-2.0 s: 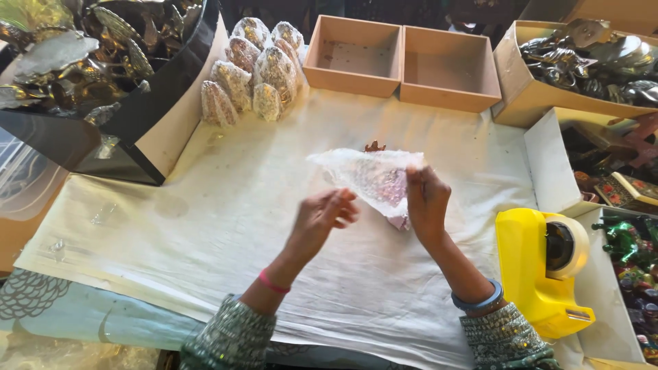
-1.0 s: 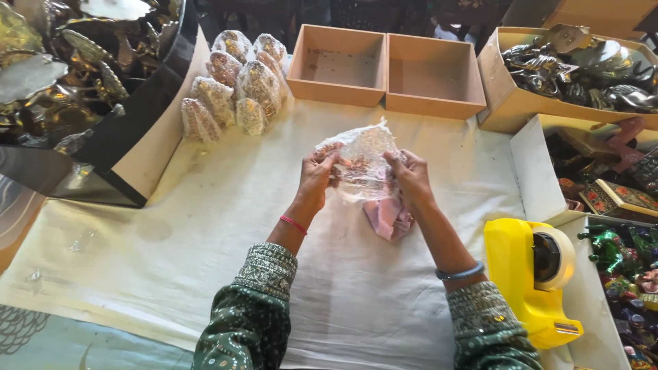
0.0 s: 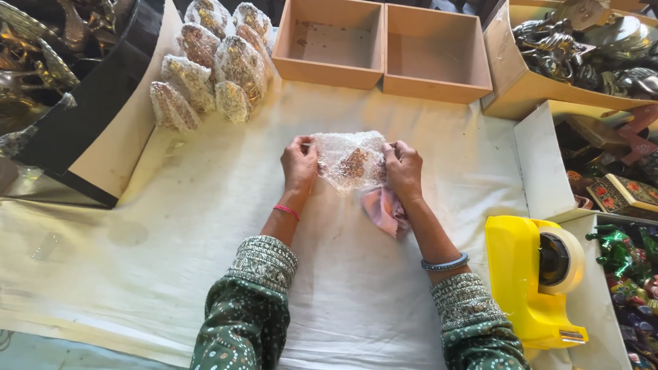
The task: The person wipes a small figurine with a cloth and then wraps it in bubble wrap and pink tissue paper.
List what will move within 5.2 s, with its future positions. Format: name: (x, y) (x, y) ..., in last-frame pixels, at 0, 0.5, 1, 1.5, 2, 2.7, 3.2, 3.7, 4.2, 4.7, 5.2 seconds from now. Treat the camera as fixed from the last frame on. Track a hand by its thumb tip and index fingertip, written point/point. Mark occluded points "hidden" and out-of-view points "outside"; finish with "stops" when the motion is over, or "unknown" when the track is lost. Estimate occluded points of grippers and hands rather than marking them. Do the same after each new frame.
small copper-colored figurine: (353, 164) (357, 162) (351, 161) (352, 161) (351, 163) (350, 164) (351, 154) (339, 156) (339, 158) (334, 166) (331, 165)
piece of bubble wrap: (351, 160) (367, 163) (354, 161) (348, 166) (342, 166) (347, 166) (348, 154) (333, 155) (331, 157) (331, 167) (328, 167)
left hand: (313, 143)/(310, 140) (365, 169)/(356, 138) (355, 173)/(352, 147) (334, 158)/(330, 135) (322, 160)/(322, 156) (333, 166)/(333, 155) (328, 165)/(334, 165) (324, 178)/(310, 178) (320, 186)/(319, 196) (312, 183)/(308, 148) (311, 177)/(321, 177)
right hand: (386, 145)/(385, 152) (384, 148)/(385, 150) (356, 168)/(364, 130) (351, 176)/(356, 137) (350, 179)/(353, 141) (350, 176)/(353, 153) (348, 162)/(351, 146) (335, 166)/(338, 150) (336, 169)/(337, 150) (332, 178)/(334, 158) (330, 173)/(331, 154)

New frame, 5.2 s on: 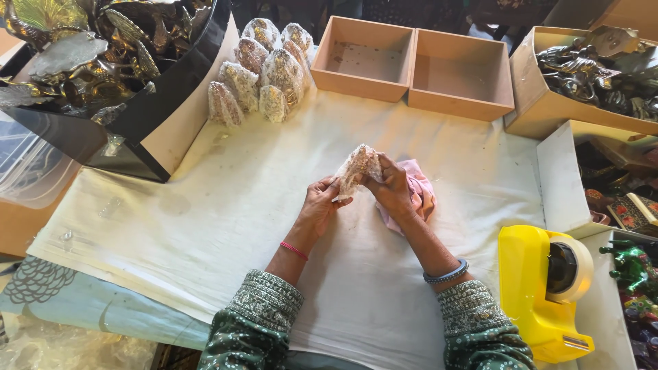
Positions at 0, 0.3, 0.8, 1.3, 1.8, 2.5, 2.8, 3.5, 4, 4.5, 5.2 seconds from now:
small copper-colored figurine: (360, 168) (361, 166) (355, 171) (355, 171) (368, 159) (355, 171) (351, 169) (349, 168) (350, 178) (351, 169) (340, 166)
piece of bubble wrap: (357, 170) (356, 166) (352, 171) (352, 172) (365, 159) (354, 170) (350, 169) (349, 168) (350, 178) (351, 168) (340, 165)
left hand: (340, 177)/(349, 178) (340, 176)/(332, 168) (331, 174)/(332, 163) (338, 180)/(344, 176) (328, 178)/(331, 178) (338, 177)/(342, 183) (337, 177)/(341, 179) (334, 172)/(342, 176) (338, 178)/(350, 180) (344, 181)/(352, 168) (339, 176)/(348, 166)
right hand: (358, 175)/(361, 158) (357, 175)/(360, 159) (352, 184)/(354, 164) (355, 180)/(354, 162) (363, 168)/(368, 155) (351, 179)/(357, 164) (355, 178)/(351, 162) (370, 175)/(361, 165) (365, 194)/(358, 175) (370, 180)/(365, 178) (355, 182)/(359, 163)

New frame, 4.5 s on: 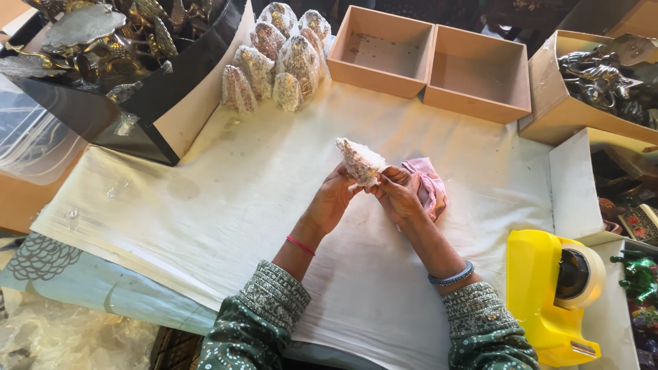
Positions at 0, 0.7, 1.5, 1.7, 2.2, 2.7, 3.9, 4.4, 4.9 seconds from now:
small copper-colored figurine: (360, 163) (349, 159) (353, 167) (353, 170) (359, 172) (364, 168) (366, 170) (359, 177) (357, 175)
piece of bubble wrap: (360, 162) (349, 158) (353, 166) (353, 169) (359, 171) (364, 167) (366, 169) (359, 176) (357, 174)
left hand: (353, 175)/(361, 162) (348, 170)/(357, 160) (343, 165)/(357, 166) (346, 167)/(359, 169) (341, 161)/(355, 184) (360, 173)/(360, 158) (364, 191)/(364, 155) (358, 180)/(356, 172) (357, 180)/(353, 176)
right hand: (379, 175)/(373, 173) (364, 176)/(369, 158) (364, 179)/(376, 146) (363, 184)/(361, 154) (368, 175)/(370, 165) (377, 171)/(378, 164) (379, 173)/(379, 170) (364, 186)/(364, 180) (363, 182)/(373, 174)

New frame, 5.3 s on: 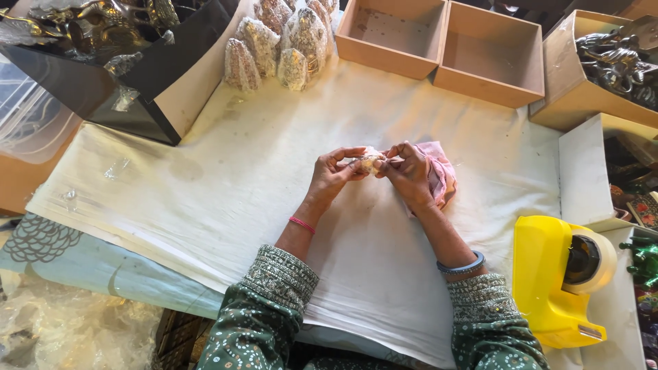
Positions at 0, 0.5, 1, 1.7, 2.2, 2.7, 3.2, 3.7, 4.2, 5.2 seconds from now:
left hand: (360, 161)/(365, 149) (367, 166)/(368, 152) (362, 162)/(362, 153) (367, 167)/(366, 158) (367, 165)/(366, 158) (372, 170)/(370, 155) (366, 165)/(373, 146) stops
right hand: (379, 162)/(389, 156) (373, 168)/(384, 162) (365, 175)/(374, 155) (374, 170)/(378, 161) (375, 163)/(377, 159) (377, 165)/(377, 160) (391, 160)/(391, 154) (385, 165)/(388, 157) (384, 164)/(386, 156) (410, 184)/(411, 176)

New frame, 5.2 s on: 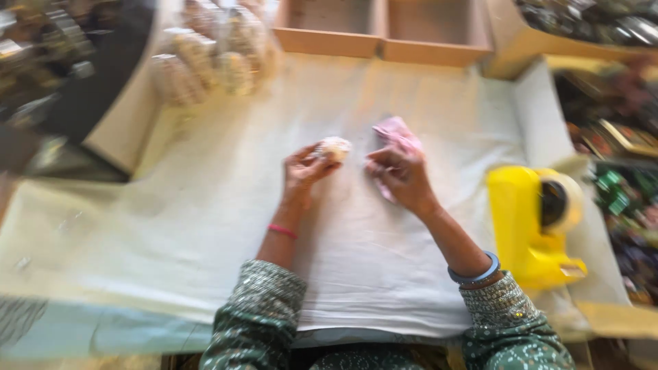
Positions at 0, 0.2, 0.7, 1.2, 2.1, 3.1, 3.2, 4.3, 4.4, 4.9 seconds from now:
strip of clear tape: hidden hidden hidden (583, 251) (582, 277) (331, 150) (331, 148) (336, 144) (337, 143) hidden
right hand: (370, 169)/(369, 161) (404, 217)/(402, 210) (595, 256)/(595, 255) (587, 253)/(583, 254) (587, 285)/(584, 290) (334, 155)/(344, 152) (333, 151)/(342, 148) (337, 147)/(344, 127) (342, 148)/(344, 128) (345, 152)/(352, 127)

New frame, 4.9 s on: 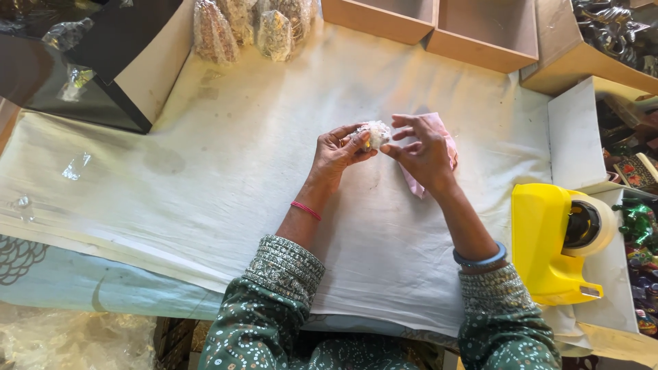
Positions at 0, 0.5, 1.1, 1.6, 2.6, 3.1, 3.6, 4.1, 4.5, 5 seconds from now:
small copper-colored figurine: (372, 136) (376, 134) (389, 132) (377, 130) (266, 57) (249, 57) (250, 54) (244, 51) (242, 46) (249, 60)
piece of bubble wrap: (372, 135) (376, 133) (389, 132) (377, 130) (266, 57) (249, 57) (250, 54) (244, 51) (242, 46) (249, 60)
left hand: (366, 134)/(370, 125) (372, 143)/(376, 129) (370, 138)/(365, 123) (365, 139)/(366, 135) (265, 119)/(267, 111) (272, 118)/(274, 112) (273, 120)/(276, 115) (274, 121)/(278, 118) stops
right hand: (384, 148)/(394, 122) (414, 126)/(395, 129) (392, 142)/(388, 131) (378, 154)/(381, 132) (271, 68)/(279, 63) (249, 68)/(264, 60) (255, 67)/(263, 51) (251, 69)/(264, 57) (244, 40)/(256, 3) (255, 60)/(248, 39)

